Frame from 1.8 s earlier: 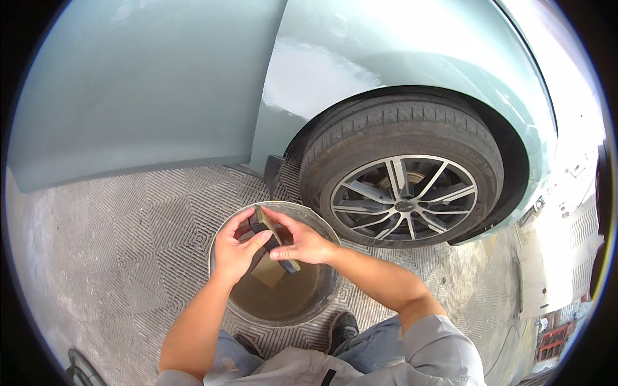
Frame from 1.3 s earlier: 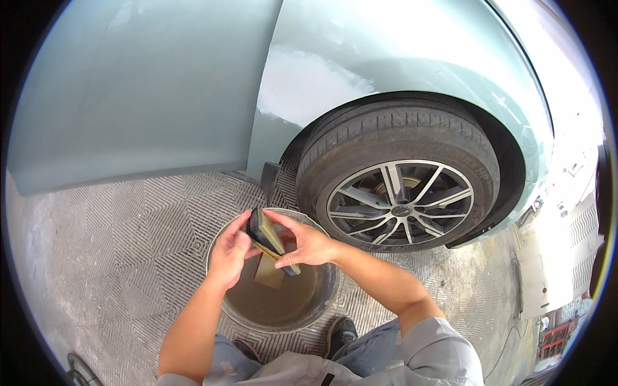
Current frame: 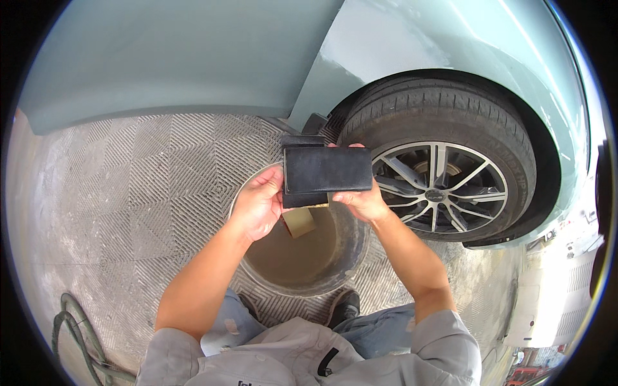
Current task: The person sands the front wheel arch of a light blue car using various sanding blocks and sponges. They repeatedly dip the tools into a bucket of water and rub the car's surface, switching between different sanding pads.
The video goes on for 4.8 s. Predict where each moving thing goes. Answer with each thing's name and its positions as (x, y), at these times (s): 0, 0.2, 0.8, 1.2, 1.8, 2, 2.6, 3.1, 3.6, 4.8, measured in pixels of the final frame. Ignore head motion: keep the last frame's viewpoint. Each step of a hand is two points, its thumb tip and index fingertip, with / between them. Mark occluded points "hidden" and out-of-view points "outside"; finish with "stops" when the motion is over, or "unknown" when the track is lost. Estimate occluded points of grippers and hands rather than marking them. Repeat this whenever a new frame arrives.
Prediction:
black and olive sanding block with sandpaper: (323, 171) (326, 171) (326, 174) (305, 174) (303, 194) (316, 195) (312, 203) (286, 213) (329, 173) (394, 53)
left hand: (276, 168)/(293, 168) (278, 169)/(299, 168) (277, 172)/(300, 171) (284, 178)/(286, 171) (296, 191)/(298, 188) (301, 191)/(293, 172) (303, 195)/(281, 168) (273, 192)/(264, 160) (252, 200)/(256, 180) (248, 206)/(253, 187)
right hand: (335, 200)/(348, 145) (337, 201)/(347, 144) (336, 206)/(346, 148) (345, 203)/(346, 140) (302, 222)/(300, 180) (308, 210)/(309, 173) (309, 204)/(302, 183) (282, 221)/(284, 201) (325, 186)/(326, 154) (380, 69)/(366, 36)

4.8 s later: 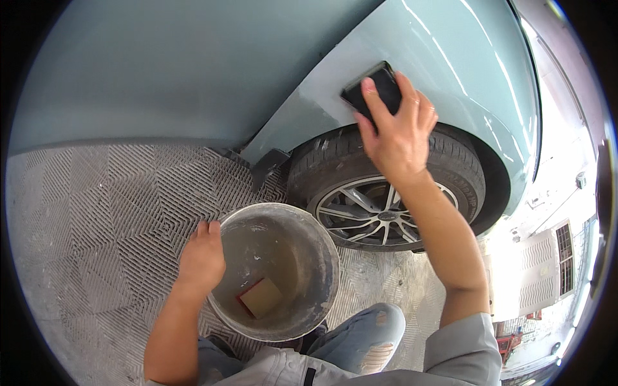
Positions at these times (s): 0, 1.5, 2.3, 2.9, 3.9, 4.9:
black and olive sanding block with sandpaper: (378, 97) (365, 83) (348, 73) (371, 109) (355, 115) (352, 87)
right hand: (358, 110)/(354, 77) (356, 106)/(351, 71) (345, 105)/(336, 72) (347, 121)/(340, 88) (336, 126)/(322, 97) (347, 109)/(337, 81)

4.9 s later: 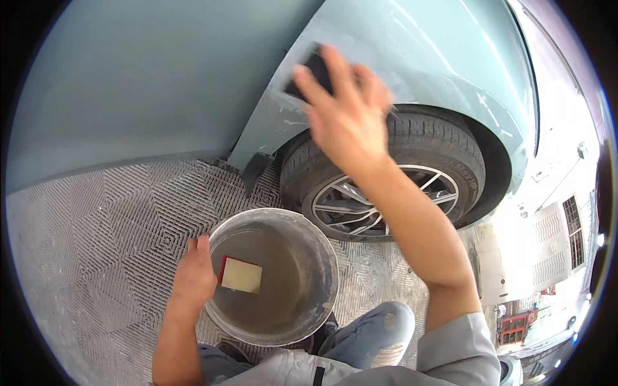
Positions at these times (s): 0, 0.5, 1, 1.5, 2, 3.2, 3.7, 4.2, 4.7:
black and olive sanding block with sandpaper: (324, 80) (363, 88) (320, 57) (342, 82) (332, 94) (311, 86) (376, 103) (362, 88) (327, 58)
right hand: (323, 104)/(307, 75) (341, 100)/(328, 67) (324, 91)/(302, 59) (324, 102)/(312, 67) (318, 114)/(306, 86) (311, 114)/(295, 82) (349, 114)/(344, 81) (341, 104)/(336, 70) (327, 92)/(315, 58)

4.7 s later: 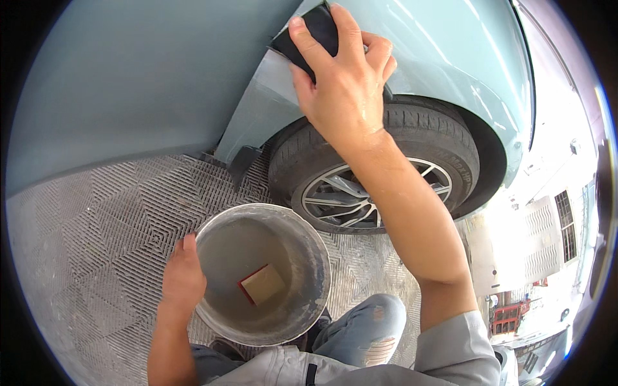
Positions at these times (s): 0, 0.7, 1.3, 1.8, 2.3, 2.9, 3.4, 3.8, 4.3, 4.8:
black and olive sanding block with sandpaper: (319, 46) (306, 55) (323, 91) (300, 81) (367, 87) (321, 57) (276, 177) (258, 234) (241, 251) (232, 270)
left hand: (194, 264)/(193, 238) (196, 264)/(193, 239) (195, 263)/(193, 238) (194, 261)/(193, 237) (195, 263)/(193, 239) (194, 259)/(191, 236) (191, 254)/(189, 231) (196, 223)/(188, 213) (245, 261)/(215, 216) (234, 290)/(233, 246)
right hand: (318, 82)/(306, 46) (307, 92)/(291, 60) (304, 108)/(286, 78) (296, 108)/(276, 82) (342, 100)/(332, 61) (307, 99)/(294, 59) (240, 278)/(237, 266) (256, 214)/(240, 217) (252, 241)/(229, 227) (234, 266)/(240, 271)

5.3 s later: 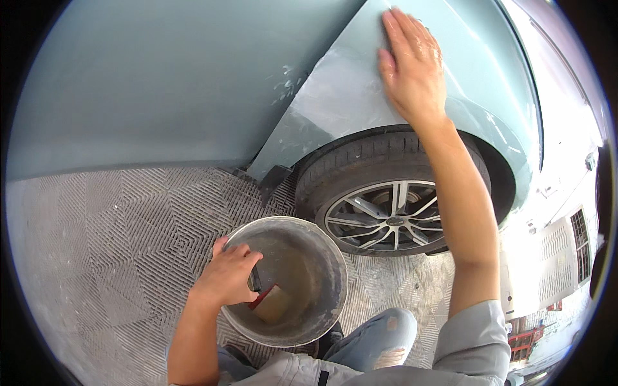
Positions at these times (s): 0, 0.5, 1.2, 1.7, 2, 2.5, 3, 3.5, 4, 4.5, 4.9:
black and olive sanding block with sandpaper: (254, 274) (253, 275) (285, 267) (305, 246) (300, 243) (288, 242) (285, 246) (271, 250) (282, 249) (295, 252) (283, 278)
left hand: (254, 294)/(258, 257) (254, 293)/(256, 257) (280, 269)/(258, 220) (298, 261)/(284, 232) (266, 237)/(261, 226) (260, 232)/(266, 228) (278, 254)/(273, 240) (267, 250)/(264, 244) (275, 240)/(252, 214) (261, 233)/(226, 209) (232, 250)/(213, 227)
right hand: (376, 49)/(381, 17) (286, 149)/(281, 105) (282, 276)/(273, 244) (325, 214)/(282, 225) (318, 211)/(288, 215) (290, 266)/(285, 217) (287, 269)/(286, 222) (274, 277)/(266, 236) (285, 243)/(275, 214) (283, 251)/(270, 232) (266, 276)/(270, 267)

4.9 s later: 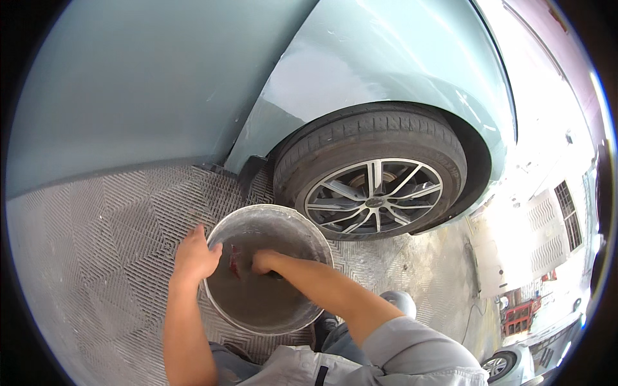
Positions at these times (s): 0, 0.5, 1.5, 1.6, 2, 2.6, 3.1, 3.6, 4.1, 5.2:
black and olive sanding block with sandpaper: (270, 270) (357, 126) (332, 87) (350, 105) (344, 95) (345, 91) (324, 74) (360, 128) (312, 72) (350, 93)
left hand: (217, 245)/(197, 224) (208, 248)/(209, 234) (206, 251)/(206, 233) (206, 251)/(207, 233) (204, 252)/(207, 233) (202, 252)/(205, 233) (204, 252)/(205, 233) (202, 251)/(205, 232) (205, 253)/(206, 233) (205, 256)/(207, 233)
right hand: (254, 270)/(257, 261) (339, 149)/(361, 111) (316, 106)/(323, 74) (323, 108)/(330, 76) (323, 107)/(333, 78) (322, 100)/(330, 68) (316, 99)/(318, 66) (340, 144)/(363, 114) (309, 105)/(314, 71) (326, 104)/(337, 70)

